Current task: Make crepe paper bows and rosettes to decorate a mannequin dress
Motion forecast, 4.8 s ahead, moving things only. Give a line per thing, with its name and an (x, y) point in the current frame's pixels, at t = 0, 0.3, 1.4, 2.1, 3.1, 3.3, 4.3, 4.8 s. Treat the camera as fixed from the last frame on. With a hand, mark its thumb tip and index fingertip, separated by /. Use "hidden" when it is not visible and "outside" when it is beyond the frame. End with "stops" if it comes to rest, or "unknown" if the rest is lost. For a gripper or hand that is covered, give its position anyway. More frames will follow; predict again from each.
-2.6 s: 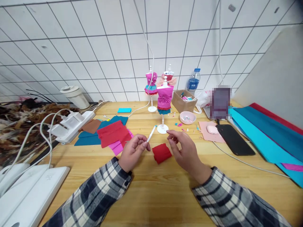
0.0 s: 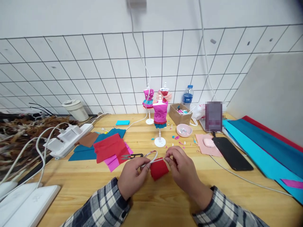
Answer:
red crepe paper strip: (159, 169) (159, 169) (159, 169) (159, 169) (159, 169) (161, 167) (155, 164) (157, 161)
black thread snips: (132, 156) (132, 156) hidden (139, 154) (165, 156) (172, 156) (171, 158) (171, 159)
thin roll of double-sided tape: (150, 159) (147, 157) (145, 147) stops
short white tape strip: (159, 160) (156, 162) hidden (182, 158) (190, 158) stops
left hand: (149, 163)/(152, 164) (146, 159)/(149, 162) (148, 149)/(148, 147) (143, 150)/(140, 147) (154, 166)/(160, 166) (158, 164)/(154, 151) (152, 163)/(157, 162) (157, 161)/(160, 158)
right hand: (169, 158)/(167, 159) (166, 162)/(163, 165) (186, 157)/(192, 156) (185, 157)/(192, 155) (162, 172)/(155, 161) (170, 161)/(167, 150) (162, 165)/(162, 158) (166, 164)/(165, 160)

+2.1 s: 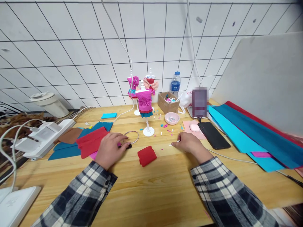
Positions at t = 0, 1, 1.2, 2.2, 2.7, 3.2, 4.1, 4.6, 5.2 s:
red crepe paper strip: (147, 156) (147, 156) (148, 156) (142, 153) (144, 150) (142, 149) (146, 152) (146, 153) (146, 154)
black thread snips: (126, 146) (152, 145) (159, 144) (157, 146) (157, 147) (152, 158) (158, 146) (158, 151) (159, 147)
left hand: (130, 142)/(127, 139) (139, 156)/(146, 155) (145, 154)/(141, 142) (139, 153)/(144, 152) (143, 151)/(147, 148) (141, 145)/(146, 148) (146, 153)/(146, 148) (136, 156)/(147, 153) (149, 159)/(147, 158)
right hand: (173, 144)/(179, 142) (148, 160)/(141, 151) (156, 149)/(155, 139) (148, 154)/(149, 148) (152, 152)/(152, 149) (155, 158)/(148, 155) (150, 153)/(152, 151) (153, 147)/(152, 149) (152, 155)/(152, 151)

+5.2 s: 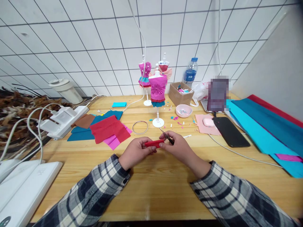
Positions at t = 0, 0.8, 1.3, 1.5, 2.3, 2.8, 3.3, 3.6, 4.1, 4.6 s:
red crepe paper strip: (154, 144) (158, 149) (147, 129) (151, 131) (157, 136) (158, 130) (159, 129) (162, 136) (162, 143) (157, 141)
black thread snips: (168, 137) (164, 142) (158, 140) (155, 143) (155, 143) (164, 149) (174, 132) (183, 124) (187, 126) (187, 126)
left hand: (158, 148)/(156, 147) (159, 147)/(159, 154) (145, 133)/(148, 139) (149, 136)/(150, 142) (155, 140)/(155, 148) (136, 132)/(137, 125) (160, 131)/(157, 131) (163, 140)/(159, 139) (155, 136)/(153, 137) (156, 137)/(155, 140)
right hand: (161, 145)/(161, 141) (159, 147)/(160, 149) (157, 142)/(156, 150) (157, 143)/(156, 152) (156, 142)/(157, 151) (162, 153)/(164, 151) (172, 134)/(173, 133) (181, 124)/(181, 120) (164, 142)/(160, 136) (167, 144)/(160, 140)

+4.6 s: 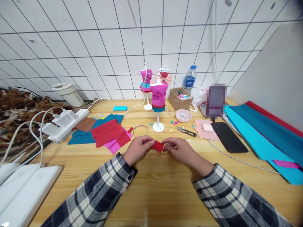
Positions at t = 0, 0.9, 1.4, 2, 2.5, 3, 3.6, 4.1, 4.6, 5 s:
red crepe paper strip: (158, 146) (166, 143) (161, 147) stops
short white tape strip: (188, 141) (185, 141) (184, 141) (171, 145) (168, 149) (162, 140) stops
left hand: (157, 142)/(156, 145) (165, 163)/(165, 165) (163, 155)/(164, 153) (167, 155)/(164, 141) (166, 153)/(165, 157) (154, 140)/(165, 143) (161, 147)/(164, 148) (159, 146)/(163, 145) (162, 148)/(166, 146) (163, 149)/(163, 147)
right hand: (167, 149)/(161, 144) (173, 136)/(164, 130) (188, 138)/(192, 141) (179, 141)/(180, 144) (176, 140)/(176, 143) (167, 148)/(163, 145) (165, 146)/(161, 147) (166, 147)/(160, 144) (165, 148)/(161, 145) (164, 146)/(161, 147)

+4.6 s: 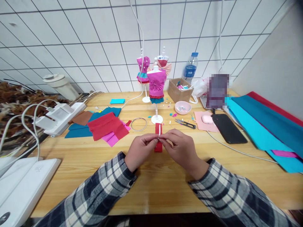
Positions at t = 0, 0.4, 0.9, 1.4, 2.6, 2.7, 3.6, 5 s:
short white tape strip: (160, 130) (159, 131) (160, 129) (160, 131) (160, 131) (159, 131) (160, 130) (170, 125)
left hand: (160, 140)/(164, 138) (161, 141)/(161, 140) (158, 139)/(163, 137) (163, 142)/(163, 139) (157, 142)/(161, 138) (157, 142)/(162, 137) (160, 141)/(162, 137) (157, 143)/(158, 144)
right hand: (163, 140)/(159, 137) (162, 138)/(159, 139) (162, 139)/(157, 138) (163, 140)/(160, 139) (163, 140)/(160, 140) (162, 141)/(160, 140) (162, 138)/(160, 138) (172, 129)/(171, 130)

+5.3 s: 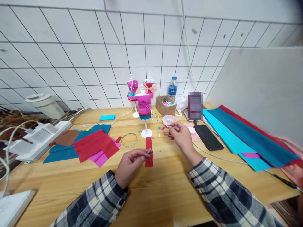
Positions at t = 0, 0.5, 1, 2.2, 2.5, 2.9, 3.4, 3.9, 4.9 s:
short white tape strip: (167, 124) (167, 102) hidden hidden hidden hidden hidden hidden hidden
left hand: (148, 155)/(148, 158) (151, 160)/(152, 163) (149, 159)/(151, 161) (147, 159)/(149, 161) (149, 159)/(149, 164) (148, 155)/(147, 159) (148, 155)/(148, 162) (169, 168)/(166, 162) (147, 159)/(148, 160)
right hand: (169, 127)/(170, 127) (171, 102)/(170, 100) (173, 106)/(170, 102) (151, 156)/(148, 147) (153, 155)/(154, 155) (152, 155)/(148, 150) (154, 153)/(151, 155) (177, 146)/(173, 144) (161, 154)/(161, 154)

